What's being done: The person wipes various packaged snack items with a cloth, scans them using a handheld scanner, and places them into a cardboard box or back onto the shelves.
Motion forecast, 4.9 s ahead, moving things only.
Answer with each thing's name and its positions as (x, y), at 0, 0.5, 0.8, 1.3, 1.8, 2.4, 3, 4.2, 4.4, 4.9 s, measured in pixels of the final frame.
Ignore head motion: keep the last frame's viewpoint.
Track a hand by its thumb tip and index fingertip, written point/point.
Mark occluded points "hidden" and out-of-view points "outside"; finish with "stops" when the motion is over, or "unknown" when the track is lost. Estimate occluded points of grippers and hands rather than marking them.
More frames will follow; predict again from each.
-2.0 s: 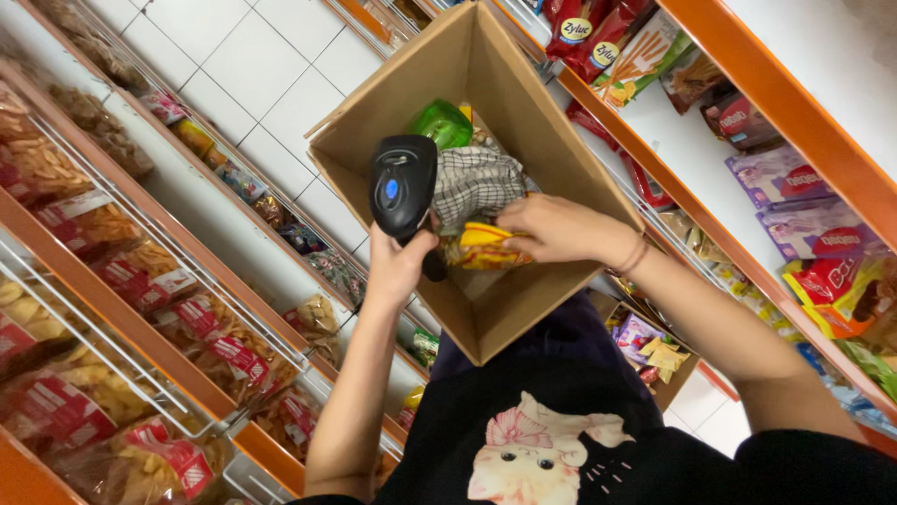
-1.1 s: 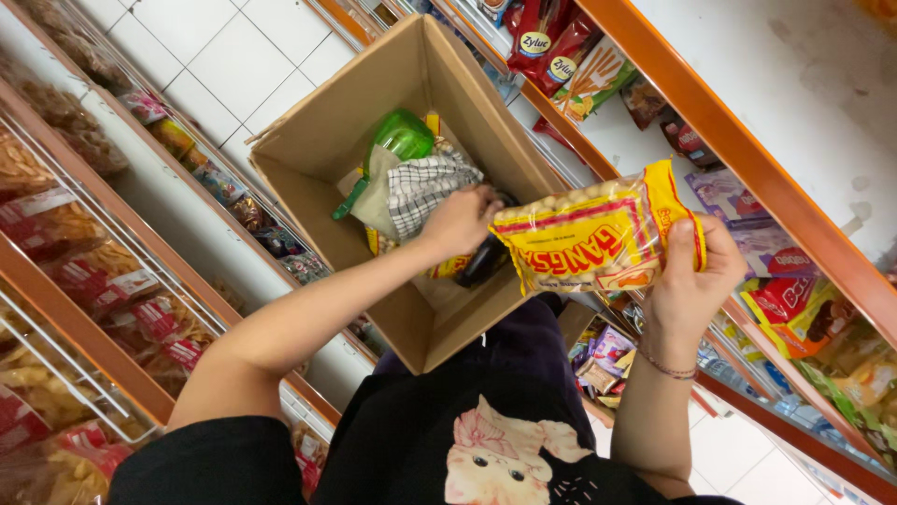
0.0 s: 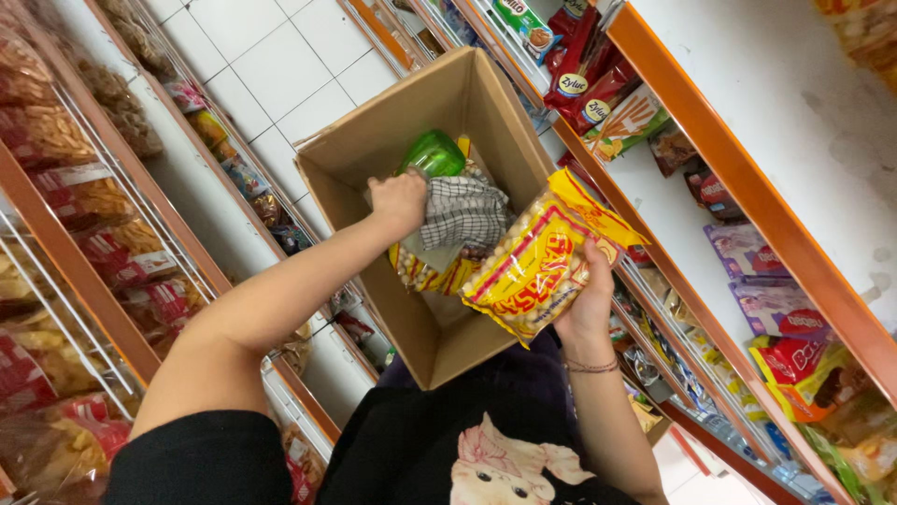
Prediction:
yellow Gangsar peanut bag: (547, 262) (552, 263) (610, 249) (572, 199) (589, 228) (578, 250) (609, 257) (670, 242) (637, 249) (593, 277)
olive green cloth: (418, 236) (425, 154) (550, 229) (586, 276) (571, 308) (531, 343) (582, 354) (597, 379) (447, 249) (439, 314)
black-and-white checkered cloth: (464, 212) (464, 212) (464, 212) (464, 212) (464, 212) (464, 212) (464, 212) (464, 212) (464, 212) (488, 223)
left hand: (409, 201)/(408, 185) (416, 179)/(416, 169) (572, 320)/(603, 264) (595, 342)/(622, 287) (554, 357)/(583, 333) (523, 315)/(506, 229) (492, 322)/(514, 307) (491, 324)/(512, 286) (430, 242)/(409, 205) (468, 254)/(501, 203)
right hand: (597, 241)/(572, 221) (613, 237)/(578, 215) (605, 255)/(572, 228) (628, 258)/(583, 230) (692, 231)/(631, 192) (669, 234)/(638, 193) (678, 248)/(634, 211) (801, 220)/(733, 165) (763, 219)/(695, 179) (678, 226)/(612, 212)

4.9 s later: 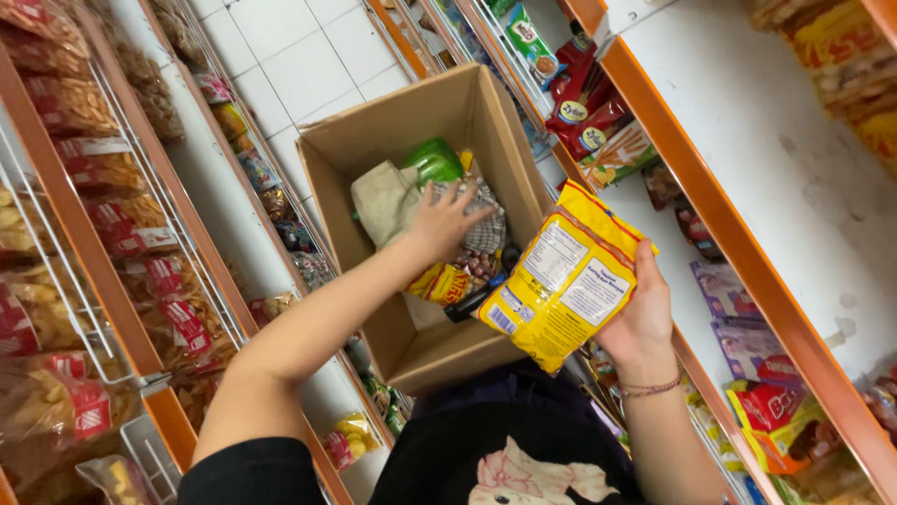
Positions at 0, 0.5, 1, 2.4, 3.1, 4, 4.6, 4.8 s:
yellow Gangsar peanut bag: (563, 278) (576, 267) (589, 236) (538, 258) (538, 217) (598, 219) (587, 251) (600, 252)
black-and-white checkered cloth: (474, 217) (478, 205) (541, 260) (457, 292) (506, 280) (441, 234) (433, 195) (433, 195)
left hand: (453, 252)/(492, 207) (452, 218)/(483, 188) (550, 316)/(551, 225) (524, 351)/(501, 278) (522, 327)/(532, 276) (442, 293)/(459, 247) (469, 284)/(465, 278) (474, 306)/(469, 291)
right hand: (648, 238)/(589, 218) (660, 231)/(603, 209) (590, 230)/(545, 207) (611, 233)/(578, 168) (554, 265)/(524, 228) (677, 202)/(627, 160) (637, 241)/(583, 200) (622, 240)/(559, 203)

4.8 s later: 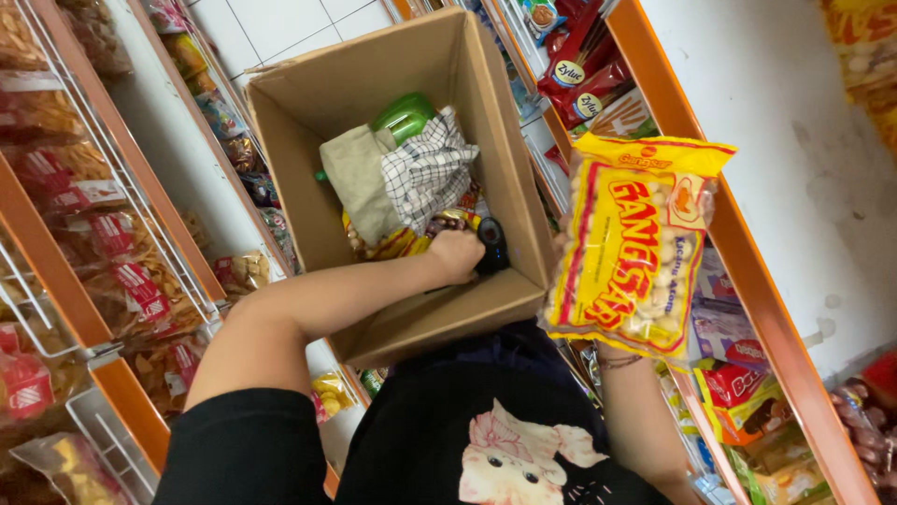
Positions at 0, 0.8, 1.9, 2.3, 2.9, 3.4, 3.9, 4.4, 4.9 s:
black handheld barcode scanner: (485, 252) (471, 195) (516, 344) (479, 295) (484, 248) (642, 200) (726, 106) (731, 80) (829, 11)
yellow Gangsar peanut bag: (634, 245) (582, 239) (620, 194) (611, 201) (577, 241) (687, 150) (761, 113) (768, 68) (796, 77)
left hand: (471, 276)/(466, 260) (451, 198)/(468, 199) (530, 395)/(528, 330) (511, 345)/(496, 289) (483, 325)/(515, 248) (600, 267)/(640, 200) (688, 150)/(743, 77) (687, 129)/(740, 68) (743, 83)/(812, 9)
right hand: (661, 236)/(594, 187) (616, 232)/(561, 191) (606, 226)/(622, 182) (583, 238)/(626, 193) (606, 282)/(652, 220) (682, 236)/(744, 186) (755, 150)/(816, 133) (755, 137)/(807, 132) (736, 133)/(823, 88)

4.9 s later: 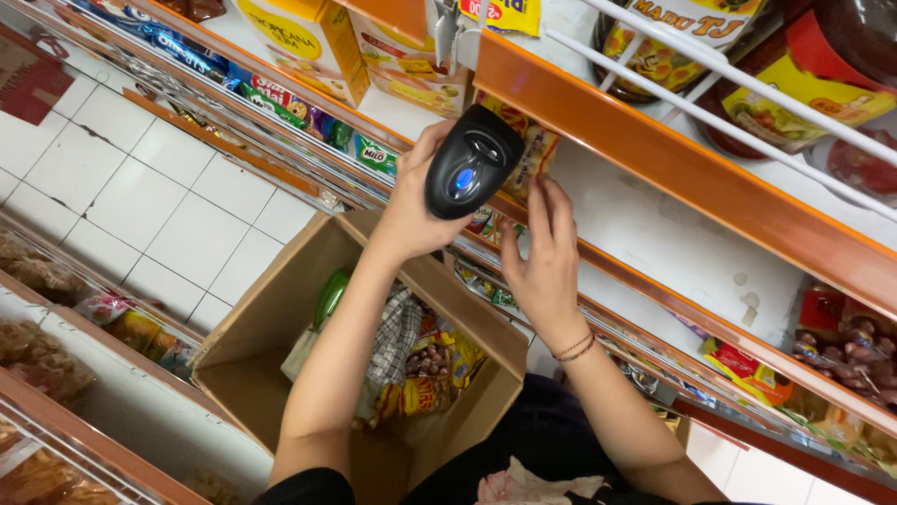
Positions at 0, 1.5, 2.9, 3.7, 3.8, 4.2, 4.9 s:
black handheld barcode scanner: (472, 164) (270, 432) (279, 363) (245, 382) stops
yellow Gangsar peanut bag: (530, 151) (353, 193) stops
Golden City chocolate balls bag: (428, 358) (428, 358) (428, 358) (177, 306) (149, 312) (228, 318) (385, 373)
left hand: (478, 205)/(477, 148) (313, 427)/(292, 424) (280, 372)/(284, 321) (166, 314)/(172, 318) (121, 334)/(133, 320) (120, 437)/(98, 411) (365, 385)/(352, 350)
right hand: (509, 225)/(531, 176) (434, 331)/(413, 292) (234, 300)/(203, 272) (211, 324)/(214, 310) (221, 328)/(222, 336) (202, 358)/(220, 312) (354, 423)/(396, 363)

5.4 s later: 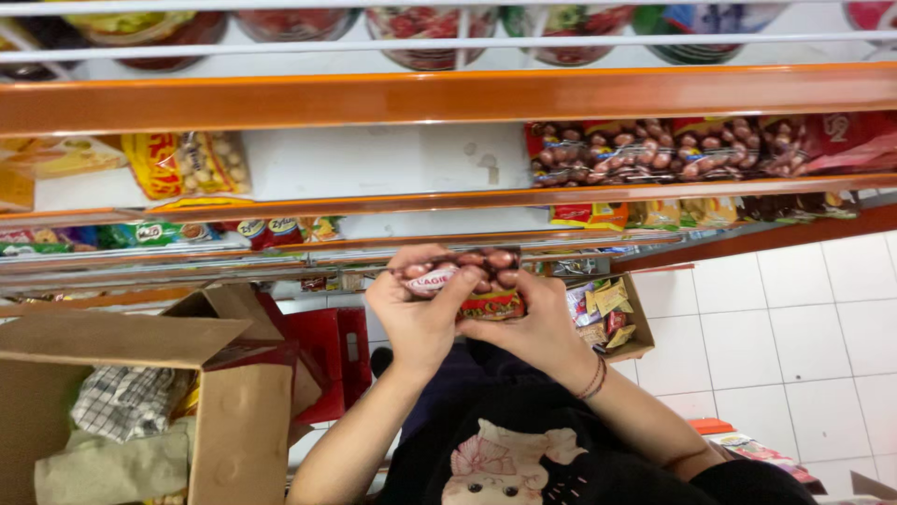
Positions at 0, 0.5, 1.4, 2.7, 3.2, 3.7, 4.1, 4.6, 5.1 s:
Golden City chocolate balls bag: (465, 285) (578, 212) (565, 218) hidden hidden hidden hidden hidden hidden
yellow Gangsar peanut bag: (241, 353) (241, 353) (241, 353) (241, 353) (241, 353) (241, 353) (274, 342) (250, 351) (67, 409)
left hand: (466, 270)/(449, 255) (587, 286)/(548, 191) (564, 234)/(553, 222) (297, 342)/(294, 336) (256, 343)/(251, 332) (280, 334)/(272, 318) (279, 330)/(280, 318) (260, 345)/(268, 335) (121, 398)/(129, 382)
right hand: (464, 328)/(483, 274) (593, 265)/(598, 248) (624, 226)/(643, 210) (350, 308)/(338, 298) (171, 339)/(164, 336) (178, 341)/(168, 336) (187, 341)/(172, 336) (190, 338)/(173, 334) (186, 383)/(131, 342)

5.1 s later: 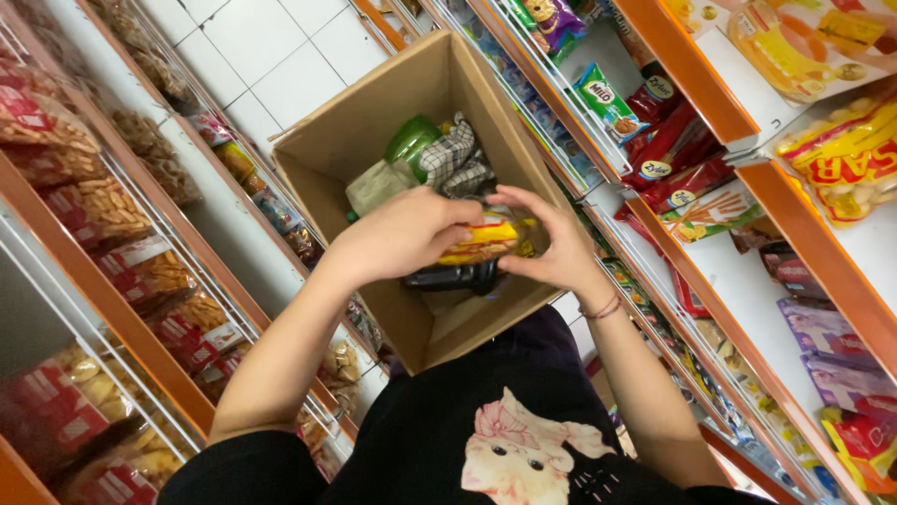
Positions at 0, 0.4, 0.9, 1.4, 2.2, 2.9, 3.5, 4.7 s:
olive green cloth: (378, 187) (378, 187) (407, 229) (462, 159) (553, 221) (530, 263) (590, 314) (560, 280)
yellow Gangsar peanut bag: (484, 237) (475, 214) (501, 210) (523, 218) (589, 216) (702, 212) (693, 230) (577, 208)
left hand: (466, 236)/(479, 227) (411, 132)/(412, 126) (387, 187)/(383, 180) (452, 261)/(438, 224) (588, 285)/(599, 208) (543, 299)/(552, 251) (584, 339)/(622, 324) (564, 312)/(602, 287)
right hand: (496, 262)/(497, 191) (476, 245)/(482, 209) (517, 209)/(516, 185) (549, 207)/(538, 186) (616, 218)/(570, 191) (723, 148)/(650, 137) (654, 200)/(595, 175) (613, 153)/(556, 149)

